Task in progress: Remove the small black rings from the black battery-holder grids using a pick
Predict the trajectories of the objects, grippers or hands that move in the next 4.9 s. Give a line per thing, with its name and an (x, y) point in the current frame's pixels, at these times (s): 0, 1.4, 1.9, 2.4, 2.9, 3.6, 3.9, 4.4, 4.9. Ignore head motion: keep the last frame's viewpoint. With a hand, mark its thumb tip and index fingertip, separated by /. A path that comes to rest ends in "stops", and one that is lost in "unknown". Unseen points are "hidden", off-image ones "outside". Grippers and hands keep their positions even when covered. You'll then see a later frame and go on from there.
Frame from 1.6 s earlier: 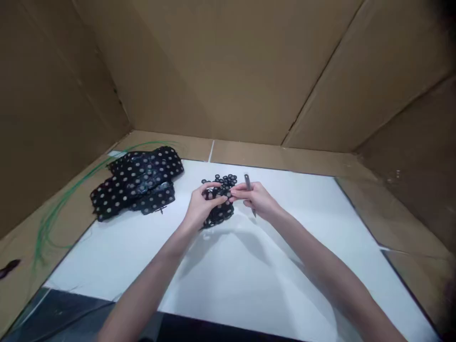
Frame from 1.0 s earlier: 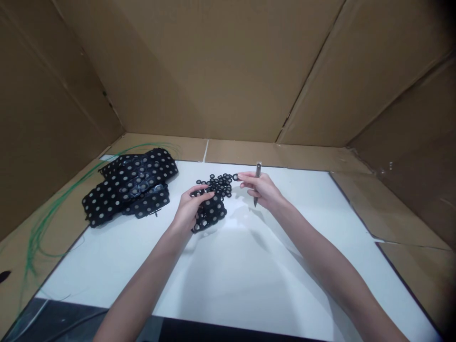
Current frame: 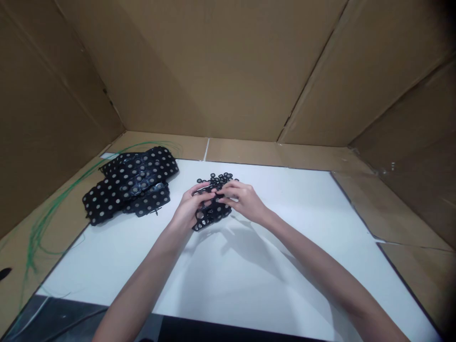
black perforated ring grid sheet: (212, 208) (212, 207) (208, 201) (214, 198) (221, 204) stops
metal tweezer-style pick: hidden (255, 184) (263, 168) (252, 175) (248, 179) (243, 184) (242, 181) (235, 186) (242, 183)
left hand: (217, 195)/(211, 183) (218, 191)/(206, 179) (205, 186)/(203, 181) (221, 195)/(218, 181) (226, 199)/(223, 185) (227, 202)/(227, 187) (228, 204)/(227, 188) (228, 204)/(229, 189) (225, 197)/(222, 185)
right hand: (221, 199)/(217, 195) (256, 166)/(238, 177) (244, 170)/(244, 167) (235, 184)/(234, 183) (233, 186)/(229, 186) (231, 190)/(225, 192) (229, 189)/(226, 190) (226, 191)/(223, 195) (228, 187)/(226, 188)

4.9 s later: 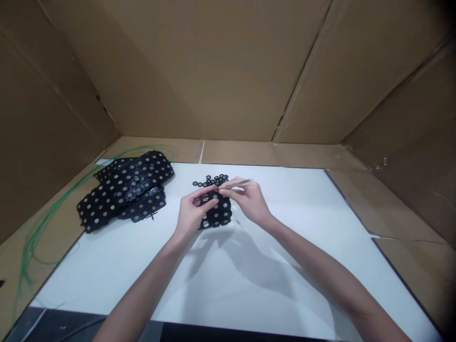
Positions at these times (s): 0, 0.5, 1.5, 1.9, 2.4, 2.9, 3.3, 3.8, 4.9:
metal tweezer-style pick: (234, 184) (254, 167) (245, 181) (230, 184) (241, 187) (246, 181) (245, 184) (258, 171) (240, 182)
left hand: (219, 199)/(216, 187) (217, 198)/(208, 177) (194, 193)/(200, 174) (210, 195)/(212, 175) (219, 203)/(214, 178) (208, 193)/(193, 177) (222, 203)/(220, 186) (218, 199)/(213, 185) (222, 205)/(223, 191)
right hand: (221, 189)/(219, 191) (242, 176)/(236, 176) (225, 185)/(226, 189) (221, 191)/(222, 195) (221, 189)/(223, 193) (225, 183)/(227, 185) (221, 187)/(225, 187) (247, 172)/(240, 166) (228, 190)/(225, 192)

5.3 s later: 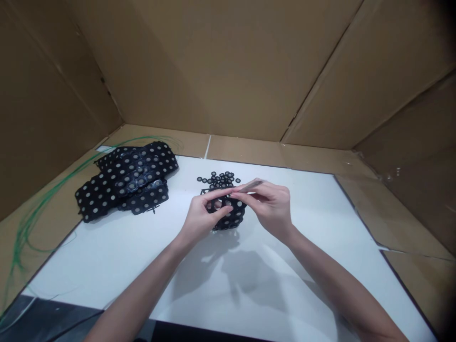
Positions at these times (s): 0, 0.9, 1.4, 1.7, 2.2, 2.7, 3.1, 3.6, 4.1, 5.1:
black perforated ring grid sheet: (225, 208) (218, 205) (219, 208) (219, 209) (218, 210) (220, 212) (217, 213) (218, 206) (224, 212) (223, 211)
metal tweezer-style pick: (247, 186) (309, 159) (260, 176) (260, 177) (256, 180) (247, 189) (234, 194) (282, 170) (255, 179) (253, 181)
left hand: (232, 207)/(234, 190) (221, 197)/(222, 185) (226, 196)/(224, 188) (228, 201)/(229, 188) (232, 204)/(231, 192) (232, 205)/(234, 192) (230, 205)/(233, 195) (227, 204)/(228, 181) (234, 206)/(231, 192) (230, 207)/(232, 190)
right hand: (236, 193)/(233, 196) (283, 164)/(284, 164) (247, 180)/(246, 181) (245, 183)/(245, 184) (242, 187)/(243, 189) (236, 195)/(233, 198) (227, 197)/(225, 203) (265, 173)/(264, 175) (241, 187)/(239, 188) (239, 189)/(238, 190)

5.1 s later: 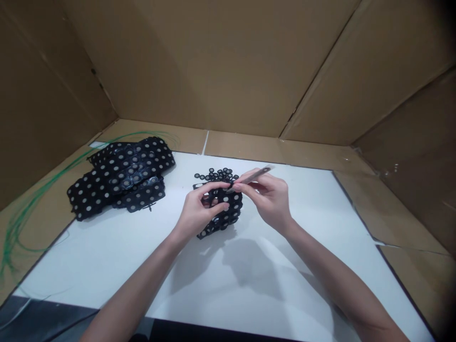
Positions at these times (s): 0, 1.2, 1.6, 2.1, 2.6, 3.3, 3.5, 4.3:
metal tweezer-style pick: (251, 178) (242, 180) (248, 177) (240, 188) (245, 181) (246, 179) (245, 180) (247, 186)
right hand: (237, 185)/(235, 187) (230, 187)/(228, 190) (235, 186)/(232, 189) (231, 191)/(226, 196) (234, 185)/(229, 190) (234, 186)/(232, 189) (233, 187)/(231, 191) (235, 191)/(231, 197)

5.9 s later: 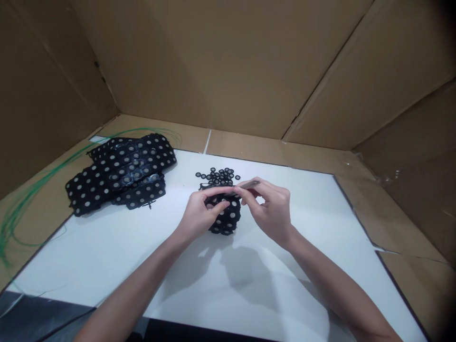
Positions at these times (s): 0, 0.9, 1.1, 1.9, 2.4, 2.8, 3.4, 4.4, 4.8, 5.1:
metal tweezer-style pick: (247, 186) (238, 191) (238, 190) (301, 167) (263, 175) (258, 178) (255, 179) (243, 186) stops
left hand: (229, 201)/(234, 189) (230, 201)/(235, 190) (230, 201)/(235, 189) (227, 199)/(230, 179) (227, 197)/(228, 190) (231, 200)/(227, 193) (231, 201)/(231, 190) (232, 205)/(235, 187) stops
right hand: (242, 188)/(236, 195) (233, 194)/(228, 201) (234, 192)/(229, 200) (291, 169)/(284, 173) (258, 178)/(253, 183) (253, 180)/(248, 185) (250, 181)/(245, 188) (240, 186)/(237, 193) (237, 189)/(236, 196) (235, 191)/(235, 200)

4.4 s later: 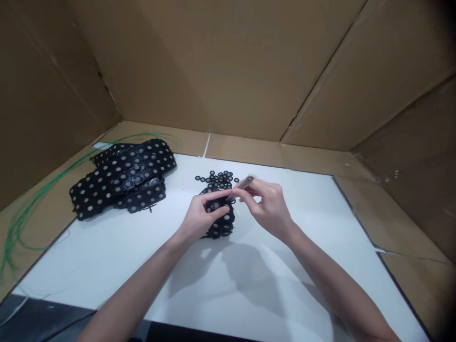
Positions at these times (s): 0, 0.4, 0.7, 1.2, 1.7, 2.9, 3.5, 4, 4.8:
black perforated ring grid sheet: (218, 213) (219, 213) (218, 212) (217, 208) (219, 209) (218, 192) (221, 198) (223, 205) (223, 204)
metal tweezer-style pick: (240, 188) (240, 189) (238, 190) (319, 163) (271, 171) (270, 166) (271, 170) (263, 176) (250, 181)
left hand: (230, 207)/(233, 190) (229, 207)/(233, 192) (230, 206)/(233, 192) (227, 203)/(228, 183) (224, 201)/(221, 177) (209, 181)/(202, 160) (222, 195)/(216, 182) (227, 200)/(228, 188) (227, 204)/(229, 186)
right hand: (237, 189)/(235, 196) (234, 192)/(233, 198) (232, 193)/(232, 203) (298, 163)/(292, 164) (263, 173)/(261, 175) (266, 165)/(263, 168) (264, 171)/(261, 173) (256, 178)/(253, 181) (246, 183)/(243, 188)

